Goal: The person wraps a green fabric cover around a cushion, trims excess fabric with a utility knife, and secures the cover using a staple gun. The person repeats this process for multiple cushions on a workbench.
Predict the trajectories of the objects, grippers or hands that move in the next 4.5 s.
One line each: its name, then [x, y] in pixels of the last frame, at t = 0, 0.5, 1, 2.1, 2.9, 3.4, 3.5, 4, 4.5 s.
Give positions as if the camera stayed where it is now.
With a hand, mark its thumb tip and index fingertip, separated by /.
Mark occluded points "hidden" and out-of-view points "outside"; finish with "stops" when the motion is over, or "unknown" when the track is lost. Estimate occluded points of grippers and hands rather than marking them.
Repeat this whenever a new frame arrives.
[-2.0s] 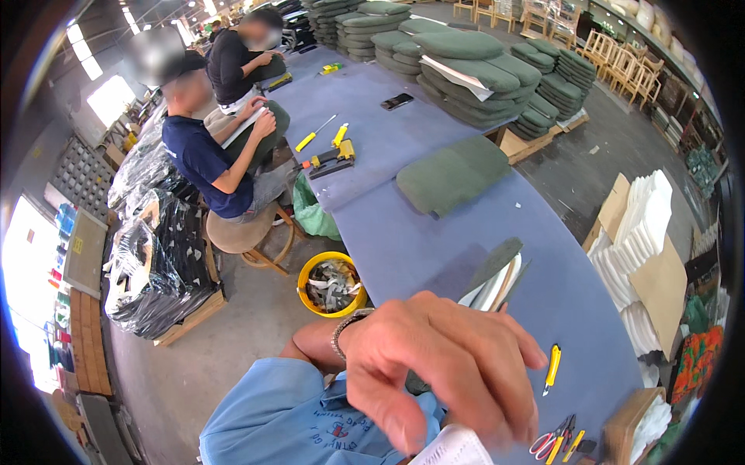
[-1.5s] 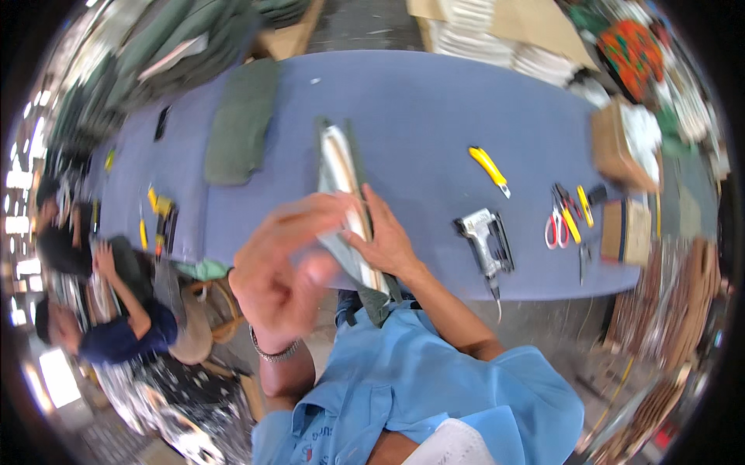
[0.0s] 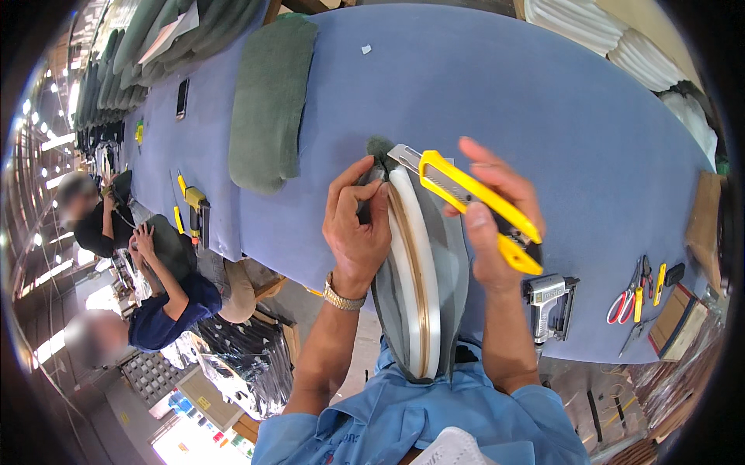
green fabric-covered cushion: [417, 267] [414, 277] [414, 276] [418, 270] [407, 281] [341, 294] [304, 308] [339, 308] [351, 312]
yellow utility knife: [475, 207] [439, 235] [438, 234] [583, 227] [556, 238] [539, 244] stops
left hand: [383, 183]/[376, 186] [384, 185]/[376, 188] [384, 185]/[374, 188] [321, 195]/[322, 194] [333, 300]/[335, 304] [268, 278]/[278, 266] [253, 267]/[273, 250] [292, 260]/[301, 245] [283, 257]/[303, 245]
right hand: [465, 204]/[479, 167] [424, 231]/[424, 212] [425, 229]/[425, 214] [576, 219]/[589, 201] [451, 269]/[476, 220] [393, 304]/[396, 272] [367, 323]/[356, 294] [451, 351]/[471, 335] [465, 349]/[471, 326]

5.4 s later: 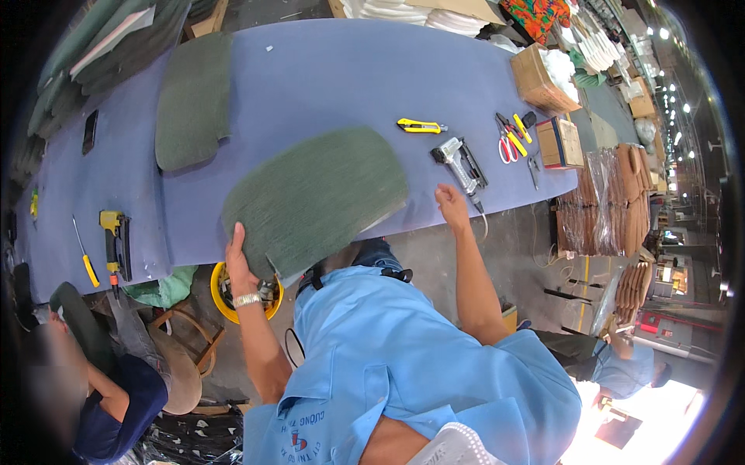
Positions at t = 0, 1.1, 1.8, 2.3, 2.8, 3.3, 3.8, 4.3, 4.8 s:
green fabric-covered cushion: [317, 200] [350, 157] [320, 180] [348, 196] [323, 190] [313, 194] [354, 183] [332, 188] [323, 208]
left hand: [238, 224]/[248, 218] [367, 229]/[330, 208] [338, 250]/[293, 229] [367, 247]/[326, 230] [323, 249]/[297, 231] [305, 252]/[279, 235] [368, 252]/[348, 229] [361, 177]/[357, 136] [331, 140]/[331, 109]
right hand: [436, 192]/[438, 187] [400, 116]/[395, 114] [356, 133]/[358, 133] [368, 160]/[364, 154] [354, 147]/[353, 147] [348, 123]/[351, 126] [359, 112]/[352, 117] [348, 116]/[344, 127] [348, 107]/[344, 119]

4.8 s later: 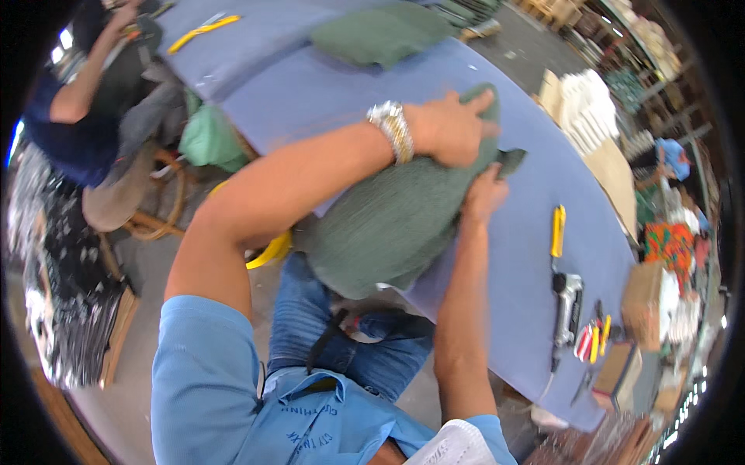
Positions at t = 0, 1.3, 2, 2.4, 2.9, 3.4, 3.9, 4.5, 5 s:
green fabric-covered cushion: [390, 215] [386, 191] [412, 144] [411, 108] [405, 91] [413, 121] [406, 124] [400, 124] [394, 107]
left hand: [471, 153]/[494, 131] [374, 272]/[353, 219] [330, 190]/[312, 127] [305, 157]/[288, 129] [291, 146]/[282, 120] [304, 173]/[294, 143] [301, 169]/[298, 139] [302, 170]/[295, 148] [288, 153]/[288, 129]
right hand: [498, 162]/[482, 175] [393, 249]/[400, 284] [350, 149]/[359, 191] [318, 113]/[318, 150] [303, 97]/[307, 134] [317, 136]/[327, 173] [320, 145]/[326, 182] [319, 138]/[321, 176] [312, 137]/[319, 171]

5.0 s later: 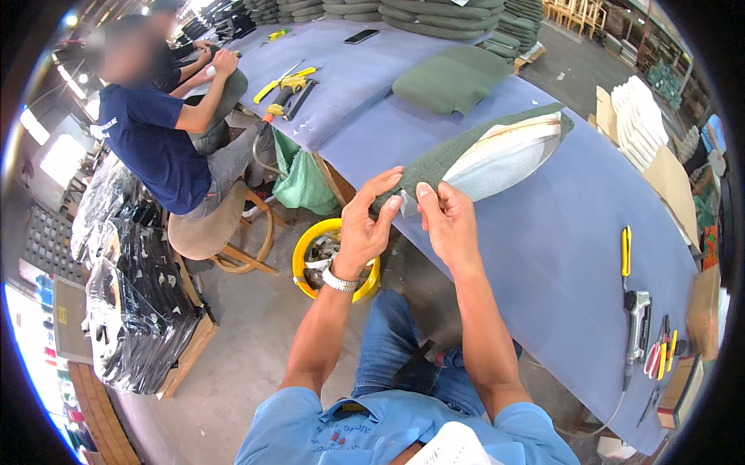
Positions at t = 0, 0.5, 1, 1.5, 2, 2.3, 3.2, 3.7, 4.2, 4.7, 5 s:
green fabric-covered cushion: [483, 155] [464, 131] [482, 151] [483, 170] [484, 182] [472, 188] [473, 187] [452, 189] [443, 196] [492, 185] [478, 199]
silver pneumatic staple gun: [637, 328] [637, 328] [637, 328] [637, 328] [639, 312] [627, 326] [456, 257] [459, 258] [465, 277] [456, 252] [602, 327]
left hand: [399, 198]/[396, 177] [387, 172]/[376, 148] [406, 188]/[399, 164] [419, 194]/[406, 168] [432, 204]/[417, 173] [425, 214]/[412, 180] [428, 226]/[422, 185] [417, 245]/[425, 192] [408, 250]/[426, 195] [417, 220]/[417, 175] [422, 246]/[422, 198]
right hand: [419, 184]/[426, 213] [394, 170]/[393, 181] [415, 193]/[408, 198] [630, 350]/[638, 348] [640, 326]/[650, 315] [636, 321]/[638, 317] [454, 272]/[457, 253] [455, 289]/[453, 274] [457, 300]/[453, 290] [442, 275]/[457, 254] [584, 335]/[600, 321]

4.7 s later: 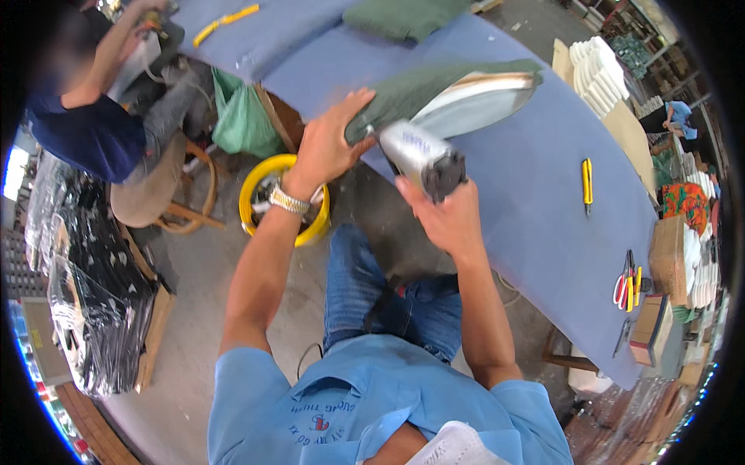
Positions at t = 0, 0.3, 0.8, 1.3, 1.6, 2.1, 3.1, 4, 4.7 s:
green fabric-covered cushion: [452, 100] [435, 116] [429, 131] [433, 130] [456, 153] [466, 192] [485, 200] [496, 211] [481, 196]
silver pneumatic staple gun: [421, 160] [576, 248] [588, 262] [590, 278] stops
left hand: [370, 138]/[371, 90] [376, 168]/[376, 114] [381, 201]/[379, 149] [376, 202]/[381, 151] [331, 190]/[361, 137] [340, 206]/[366, 142] [480, 246]/[509, 213] [522, 241]/[544, 213] [429, 239]/[491, 226]
right hand: [404, 191]/[418, 170] [553, 259]/[568, 246] [592, 242]/[601, 233] [531, 111]/[528, 110] [557, 184]/[558, 178] [529, 254]/[534, 245] [501, 260]/[475, 276] [497, 273]/[473, 289] [488, 262]/[463, 273]

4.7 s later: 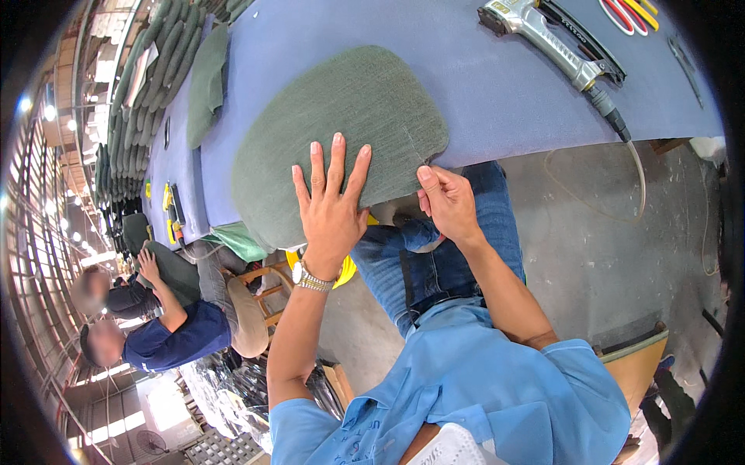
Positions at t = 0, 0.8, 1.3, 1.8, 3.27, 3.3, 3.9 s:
green fabric-covered cushion: [335, 139] [309, 163] [294, 126] [319, 122] [328, 178] [328, 179] [353, 168]
silver pneumatic staple gun: [553, 44] [553, 44] [553, 44] [553, 44] [506, 194] [505, 195] [508, 188]
left hand: [357, 208]/[368, 149] [292, 185]/[316, 105] [350, 53]/[370, 38] [379, 95]/[378, 41] [400, 142]/[400, 69] [400, 141]/[400, 70] [405, 124]/[406, 69]
right hand: [418, 169]/[419, 198] [371, 114]/[376, 151] [361, 67]/[349, 103] [394, 98]/[370, 124] [458, 230]/[467, 202] [458, 230]/[467, 201] [454, 211]/[457, 178]

